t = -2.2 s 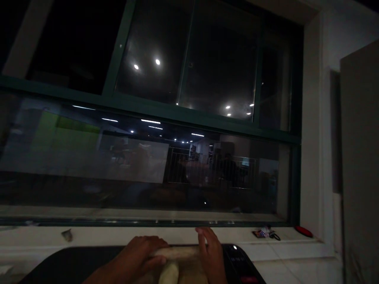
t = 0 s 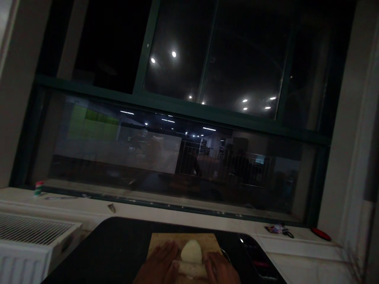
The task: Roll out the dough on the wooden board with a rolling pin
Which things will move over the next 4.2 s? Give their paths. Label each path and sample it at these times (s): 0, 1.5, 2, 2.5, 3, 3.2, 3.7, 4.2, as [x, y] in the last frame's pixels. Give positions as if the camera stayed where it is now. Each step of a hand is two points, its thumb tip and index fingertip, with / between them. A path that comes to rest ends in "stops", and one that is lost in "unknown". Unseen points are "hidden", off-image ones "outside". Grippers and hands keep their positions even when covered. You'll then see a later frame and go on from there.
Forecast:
wooden rolling pin: [192, 270] [190, 256] [190, 259] [190, 263] [187, 241] [187, 244] [188, 263] [188, 254]
pale piece of dough: [192, 255] [191, 251] [191, 253] [191, 254] [190, 249] [190, 252] [190, 261] [193, 265]
left hand: [178, 267]/[182, 250] [177, 246]/[181, 236] unknown

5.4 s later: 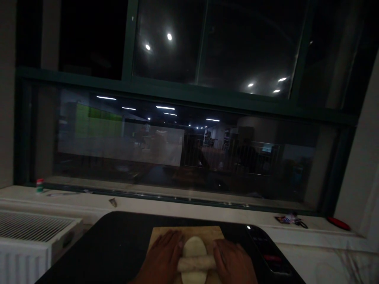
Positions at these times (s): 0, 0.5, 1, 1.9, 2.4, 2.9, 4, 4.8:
wooden rolling pin: [196, 263] [199, 274] [197, 256] [191, 244] [196, 259] [201, 270] [197, 271] [201, 270]
pale piece of dough: [194, 261] [197, 262] [196, 259] [195, 254] [197, 262] [200, 266] stops
left hand: [181, 249]/[183, 236] [183, 264]/[186, 245] unknown

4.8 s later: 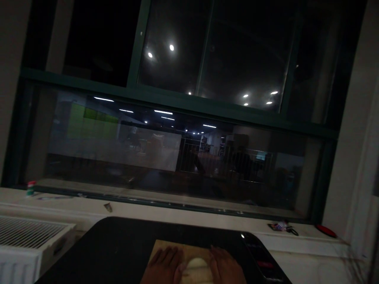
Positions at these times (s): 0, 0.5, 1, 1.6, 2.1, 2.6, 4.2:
wooden rolling pin: [197, 275] [197, 276] [196, 276] outside [196, 280] [197, 277] [193, 264]

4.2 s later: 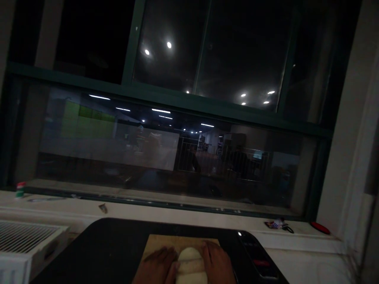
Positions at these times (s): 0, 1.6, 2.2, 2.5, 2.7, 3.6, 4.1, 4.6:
wooden rolling pin: [191, 267] [185, 280] [186, 267] [188, 275] [188, 281] [189, 254] [191, 272] [188, 274]
left hand: [177, 266]/[181, 258] [168, 276]/[179, 256] [173, 255]/[177, 244] [173, 269]/[178, 249] [172, 281]/[180, 255] [173, 246]/[176, 236] [175, 277]/[182, 251] outside/[179, 259]
right hand: [206, 245]/[200, 248] outside/[198, 265] [201, 247]/[196, 239] [206, 263]/[201, 249] [206, 272]/[202, 254] [205, 239]/[202, 233] [210, 269]/[206, 252] [205, 267]/[201, 254]

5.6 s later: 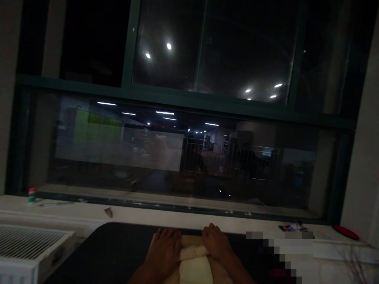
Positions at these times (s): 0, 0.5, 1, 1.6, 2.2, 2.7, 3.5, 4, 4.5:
wooden rolling pin: [193, 252] [194, 276] outside [193, 251] [194, 249] [195, 269] [196, 276] [195, 258] [193, 246]
pale piece of dough: [195, 269] [196, 281] [195, 281] [195, 274] [195, 270] [196, 277] [197, 278] [196, 276] [195, 263]
left hand: [179, 238]/[182, 234] outside/[187, 259] outside/[185, 272] [183, 237]/[184, 235] [181, 234]/[182, 234] [185, 273]/[188, 249] outside/[189, 261] [184, 240]/[186, 236] [184, 220]/[181, 231]
right hand: [206, 232]/[203, 235] [211, 274]/[207, 259] outside/[206, 273] [203, 225]/[205, 235] [205, 229]/[203, 233] [210, 264]/[208, 248] [210, 264]/[205, 251] [206, 237]/[203, 237] [205, 222]/[207, 224]

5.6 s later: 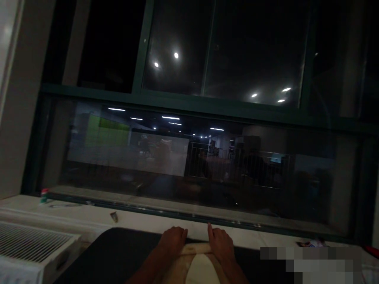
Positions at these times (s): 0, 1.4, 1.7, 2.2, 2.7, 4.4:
wooden rolling pin: [196, 248] [200, 254] [202, 269] [201, 253] [205, 273] outside
pale piece of dough: [201, 271] [203, 277] [202, 264] [205, 274] [207, 280] [212, 280]
left hand: [187, 228]/[185, 238] [188, 240]/[188, 243] [189, 247]/[193, 246] [192, 230]/[189, 240] [193, 243]/[193, 246] [200, 271]/[200, 254]
right hand: [210, 226]/[211, 235] [217, 232]/[216, 245] [218, 260]/[214, 246] [212, 226]/[214, 237] [224, 257]/[222, 269] unknown

